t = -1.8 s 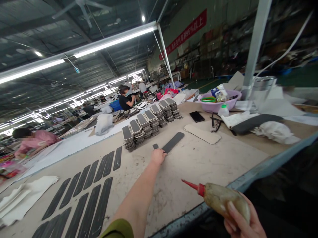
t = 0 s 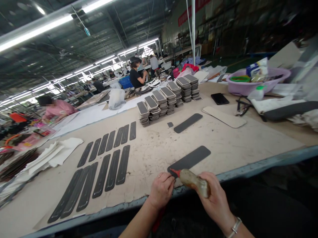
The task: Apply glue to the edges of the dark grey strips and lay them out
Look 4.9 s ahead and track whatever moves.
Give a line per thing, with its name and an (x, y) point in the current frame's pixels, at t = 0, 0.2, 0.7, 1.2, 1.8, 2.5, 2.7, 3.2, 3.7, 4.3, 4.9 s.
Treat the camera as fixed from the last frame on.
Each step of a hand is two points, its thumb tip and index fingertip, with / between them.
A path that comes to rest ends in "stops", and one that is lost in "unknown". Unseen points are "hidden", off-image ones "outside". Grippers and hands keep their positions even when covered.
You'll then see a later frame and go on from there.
glue squeeze bottle with red nozzle: (192, 181) (190, 181) (207, 172) (230, 164) (194, 182) (229, 179) (222, 178) (221, 171) (228, 171) (233, 164) (235, 176)
right hand: (199, 185)/(199, 178) (199, 186)/(195, 179) (215, 179)/(213, 170) (233, 168)/(238, 162) (201, 185)/(199, 178) (234, 184)/(236, 176) (227, 182)/(230, 176) (227, 177)/(227, 168) (232, 172)/(239, 166) (236, 166)/(243, 161) (236, 178)/(244, 172)

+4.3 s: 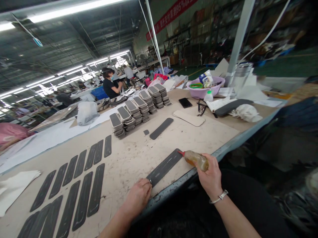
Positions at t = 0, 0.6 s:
glue squeeze bottle with red nozzle: (195, 160) (196, 171)
right hand: (197, 161)/(201, 156) (197, 172)/(202, 166)

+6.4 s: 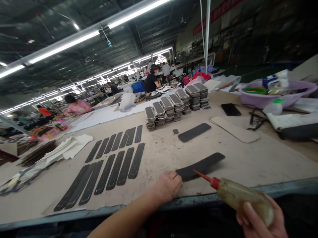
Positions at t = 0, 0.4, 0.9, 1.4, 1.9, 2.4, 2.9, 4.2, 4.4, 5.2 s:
glue squeeze bottle with red nozzle: hidden (215, 195) (198, 193) (203, 189) (232, 182) (230, 187) (203, 197) (234, 184) (233, 187) (246, 170)
left hand: (181, 183)/(179, 184) (174, 186)/(179, 182) (174, 188)/(180, 183) (173, 187)/(181, 183) (175, 187)/(180, 183) (175, 187)/(181, 184) (175, 187)/(181, 183) (177, 187)/(181, 183) (177, 187)/(181, 182) (179, 184)/(183, 183)

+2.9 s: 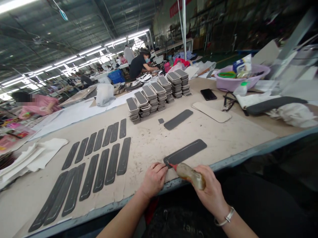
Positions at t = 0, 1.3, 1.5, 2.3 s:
glue squeeze bottle with red nozzle: (189, 175) (214, 159) (213, 161) (222, 145)
right hand: (195, 178)/(194, 170) (216, 161)/(222, 155) (213, 163)/(219, 157) (223, 145)/(232, 139)

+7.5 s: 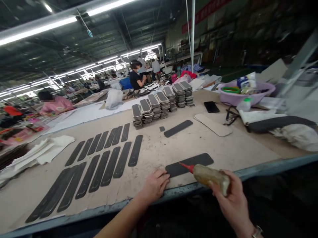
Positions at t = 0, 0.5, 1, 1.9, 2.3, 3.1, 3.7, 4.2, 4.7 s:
glue squeeze bottle with red nozzle: (210, 178) (190, 182) (186, 181) (226, 171) (191, 182) (215, 187) (200, 182) (211, 182) (227, 170)
right hand: (211, 183)/(221, 171) (193, 186)/(197, 177) (194, 186)/(190, 178) (229, 174)/(235, 169) (196, 185)/(198, 178) (219, 190)/(222, 182) (207, 186)/(207, 177) (216, 184)/(220, 177) (230, 172)/(237, 166)

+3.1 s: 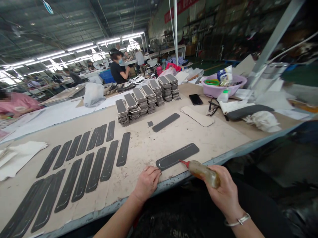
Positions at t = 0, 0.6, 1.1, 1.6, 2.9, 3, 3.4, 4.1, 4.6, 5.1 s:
glue squeeze bottle with red nozzle: (203, 173) (189, 172) (199, 169) (212, 156) (215, 166) (225, 164) (225, 163) (222, 163) (220, 162) (221, 160)
dark grey rounded strip: (177, 157) (177, 157) (177, 157) (176, 156) (177, 156) (176, 157) (136, 123) (135, 140) stops
left hand: (159, 174)/(162, 172) (159, 173)/(162, 171) (159, 170)/(161, 171) (160, 169)/(160, 174) (159, 171)/(160, 174) (157, 171)/(159, 173) (115, 121)/(117, 123) (135, 153)/(136, 153) (135, 149)/(135, 150) (155, 132)/(155, 132)
right hand: (206, 175)/(209, 169) (196, 174)/(195, 166) (203, 171)/(206, 164) (215, 158)/(220, 152) (218, 168)/(228, 161) (224, 167)/(235, 160) (229, 161)/(239, 158) (224, 162)/(232, 157) (223, 163)/(232, 157) (225, 161)/(231, 156)

